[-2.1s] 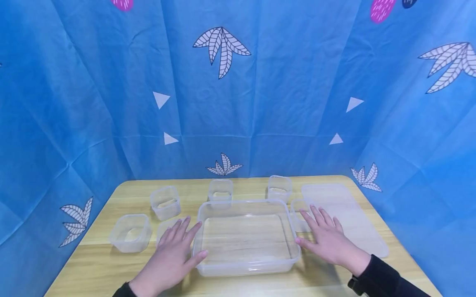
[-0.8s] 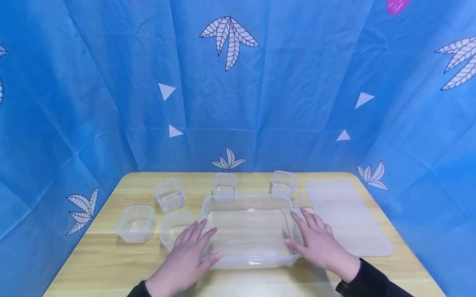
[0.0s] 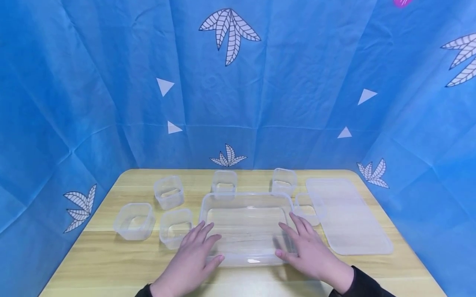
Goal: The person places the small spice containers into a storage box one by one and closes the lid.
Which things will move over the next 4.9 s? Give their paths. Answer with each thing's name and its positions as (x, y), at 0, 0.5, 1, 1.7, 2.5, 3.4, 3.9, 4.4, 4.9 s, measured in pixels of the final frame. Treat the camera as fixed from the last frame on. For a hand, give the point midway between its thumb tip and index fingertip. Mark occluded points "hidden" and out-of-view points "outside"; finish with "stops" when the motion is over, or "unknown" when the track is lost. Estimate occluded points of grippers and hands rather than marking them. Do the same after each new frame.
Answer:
left hand: (215, 248) (215, 253) (212, 249) (206, 240) (199, 235) (197, 233) (195, 233) (187, 222) (185, 217)
right hand: (273, 238) (272, 249) (278, 241) (285, 231) (289, 225) (293, 226) stops

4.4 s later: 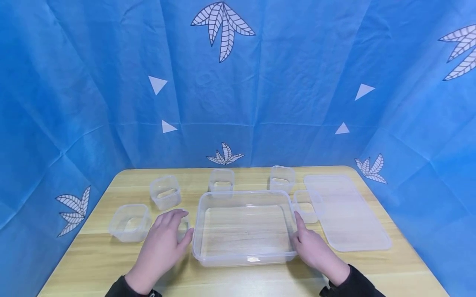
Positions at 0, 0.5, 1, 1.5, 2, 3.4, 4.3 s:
left hand: (183, 223) (181, 218) (175, 215) (168, 213) (165, 216) (162, 216) (157, 207)

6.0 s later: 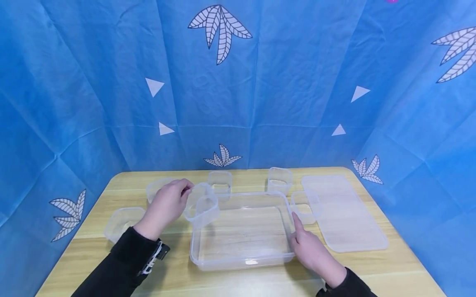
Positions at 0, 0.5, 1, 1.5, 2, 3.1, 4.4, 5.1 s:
small clear plastic spice container: (201, 205) (208, 206) (212, 207) (214, 211) (215, 214) (216, 220) stops
left hand: (185, 191) (193, 191) (198, 192) (202, 196) (205, 199) (207, 204) (209, 205) (212, 207)

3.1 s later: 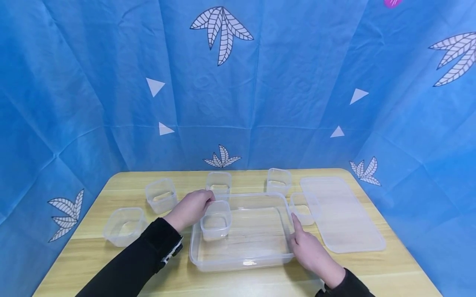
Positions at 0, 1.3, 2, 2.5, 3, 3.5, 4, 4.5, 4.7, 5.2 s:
left hand: (207, 204) (208, 205) (212, 207) (224, 219) (223, 226) (217, 231) (215, 232) (212, 230) (211, 228) (207, 227)

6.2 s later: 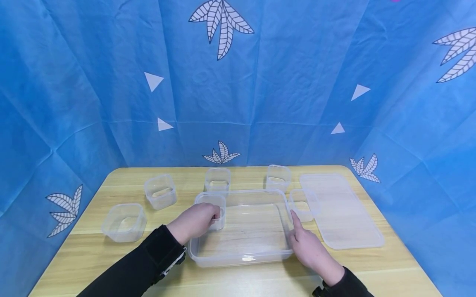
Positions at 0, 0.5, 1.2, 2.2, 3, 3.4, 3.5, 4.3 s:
left hand: (208, 222) (209, 223) (208, 215) (157, 216) (132, 223) (129, 226) stops

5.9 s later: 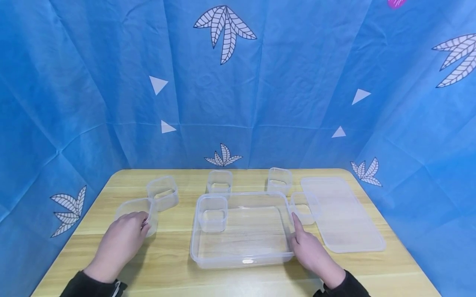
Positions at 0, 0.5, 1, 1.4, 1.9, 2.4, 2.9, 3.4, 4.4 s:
small clear plastic spice container: (137, 218) (148, 211) (161, 204) (176, 199) (191, 197) (203, 195) (213, 192) (222, 193) (240, 199)
left hand: (141, 229) (155, 222) (168, 213) (183, 209) (198, 208) (209, 206) (217, 205) (228, 204) (244, 209)

